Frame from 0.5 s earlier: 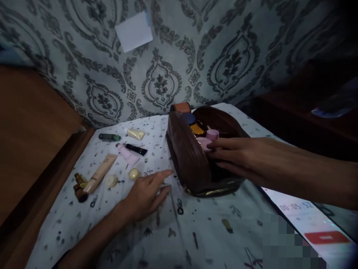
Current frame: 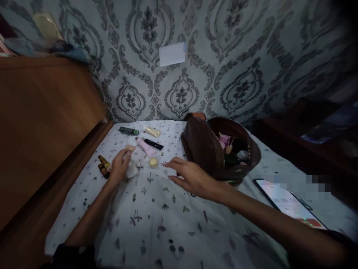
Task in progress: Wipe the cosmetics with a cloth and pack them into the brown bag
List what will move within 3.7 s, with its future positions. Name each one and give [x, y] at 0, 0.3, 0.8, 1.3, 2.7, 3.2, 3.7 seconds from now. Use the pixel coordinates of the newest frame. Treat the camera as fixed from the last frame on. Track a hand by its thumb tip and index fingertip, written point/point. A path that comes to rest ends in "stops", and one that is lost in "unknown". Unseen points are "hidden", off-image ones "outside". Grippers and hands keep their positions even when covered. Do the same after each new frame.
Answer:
small jar with yellow lid: [139, 166] [142, 167] [146, 169] [149, 174] [153, 177] [158, 177] [171, 172]
white wiping cloth: [132, 169] [136, 172] [142, 179] [141, 180] [147, 178] stops
left hand: [130, 153]/[132, 152] [136, 168]/[135, 155] [147, 172]/[147, 167] [141, 163]/[142, 171] [144, 178]/[146, 177] [157, 180]/[159, 172] [153, 170]/[152, 175]
right hand: [170, 175]/[165, 168] [150, 169]/[150, 158] [151, 177]/[149, 164] [146, 182]/[150, 168] [149, 182]/[154, 172] [152, 181]/[155, 177] [166, 178]/[168, 167]

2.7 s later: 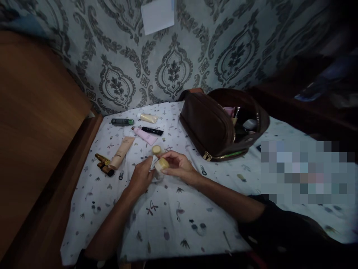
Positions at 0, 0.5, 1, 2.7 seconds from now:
small jar with yellow lid: [162, 165] [168, 164] [188, 157] [259, 117]
left hand: [152, 168]/[154, 166] [167, 167]/[167, 159] [162, 158]/[161, 164] [222, 139]/[238, 123]
right hand: [160, 171]/[162, 160] [161, 170]/[163, 164] [182, 164]/[179, 152] [256, 129]/[258, 127]

